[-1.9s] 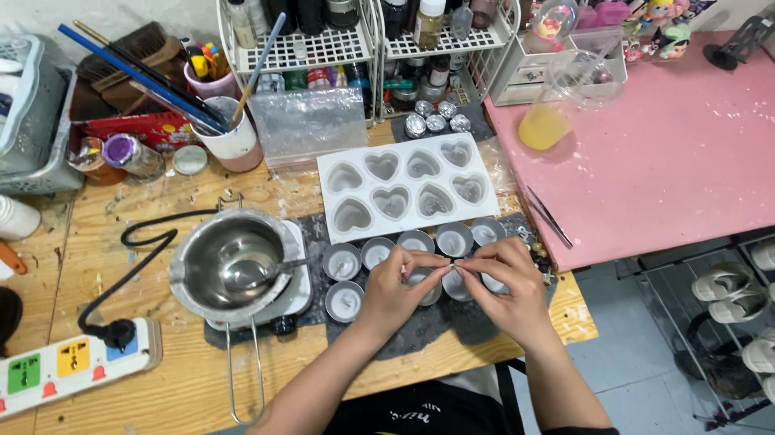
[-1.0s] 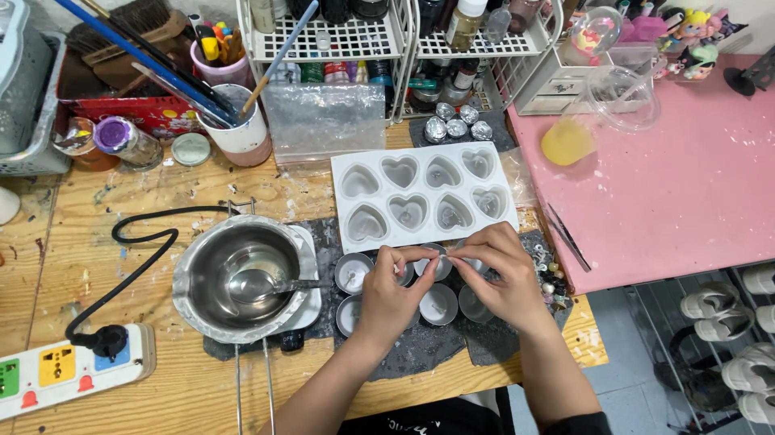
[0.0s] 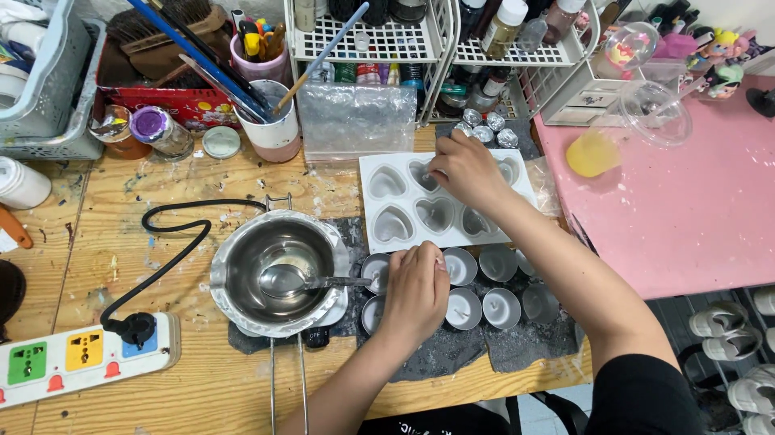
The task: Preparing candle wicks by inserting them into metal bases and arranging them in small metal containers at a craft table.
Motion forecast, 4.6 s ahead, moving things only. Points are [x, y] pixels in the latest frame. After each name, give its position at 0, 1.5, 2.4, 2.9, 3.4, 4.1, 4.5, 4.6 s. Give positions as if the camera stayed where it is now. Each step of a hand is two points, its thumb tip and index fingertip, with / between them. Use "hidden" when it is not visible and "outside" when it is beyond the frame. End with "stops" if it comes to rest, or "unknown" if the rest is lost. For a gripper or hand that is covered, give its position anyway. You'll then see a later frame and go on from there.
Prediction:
short candle wick with metal base: hidden hidden [442, 251] [464, 260] [464, 257] [390, 222] hidden hidden
left hand: [441, 262]/[439, 264] [442, 263]/[440, 269] [449, 259]/[449, 234] [463, 273]/[467, 246] [461, 271]/[464, 247] [449, 274]/[435, 263] stops
right hand: [435, 175]/[436, 172] [434, 178]/[434, 175] [470, 244]/[464, 225] [476, 267]/[476, 258] [481, 265]/[476, 254] [406, 225]/[394, 216] [402, 225]/[401, 223] [402, 225]/[401, 223]

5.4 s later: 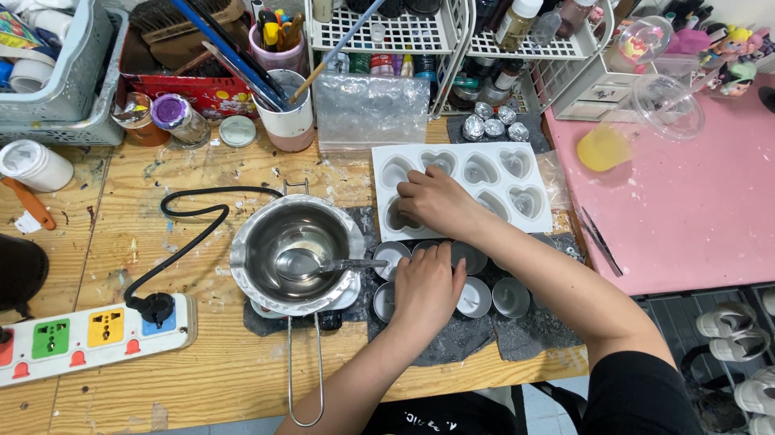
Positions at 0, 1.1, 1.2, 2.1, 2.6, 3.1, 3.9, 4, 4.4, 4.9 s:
short candle wick with metal base: hidden hidden hidden hidden hidden hidden hidden hidden [592, 254] [574, 282]
left hand: [461, 264]/[446, 249] [454, 250]/[418, 220] [456, 248]/[416, 218] [461, 238]/[417, 212] [463, 237]/[417, 212] [462, 235]/[415, 211] [463, 236]/[418, 213] [464, 237]/[418, 212] [464, 237]/[418, 213] [524, 282]/[530, 250]
right hand: [412, 216]/[414, 212] [624, 282]/[626, 275] [633, 294]/[631, 287] [622, 298]/[625, 286] [599, 274]/[602, 268] [616, 274]/[618, 265] [593, 265]/[588, 256] [593, 266]/[588, 258] [602, 262]/[600, 255] [584, 278]/[592, 279]

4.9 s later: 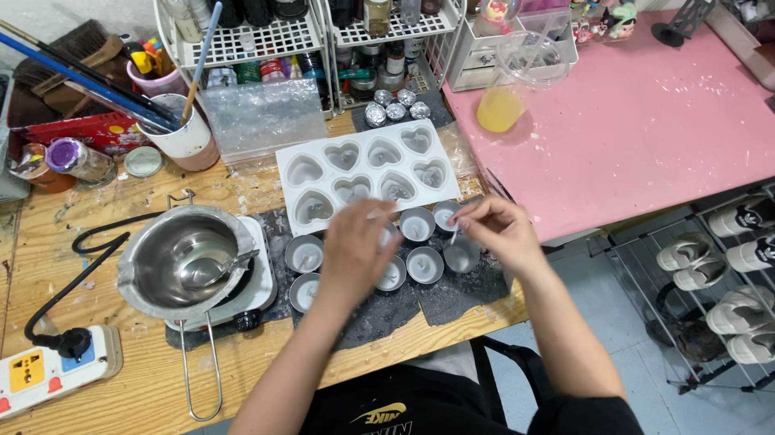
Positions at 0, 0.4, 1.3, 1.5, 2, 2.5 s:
short candle wick with metal base: [455, 230] [429, 266] [415, 254] [412, 250] [307, 164] [298, 167]
left hand: [399, 237]/[393, 205] [421, 269]/[422, 259] [410, 264]/[406, 256] [405, 259]/[401, 249] [386, 251]/[363, 224] [383, 246]/[354, 221]
right hand: [463, 224]/[470, 223] [434, 261]/[435, 260] [427, 261]/[424, 249] [426, 254]/[422, 243] [313, 167]/[315, 158] [303, 163]/[306, 159]

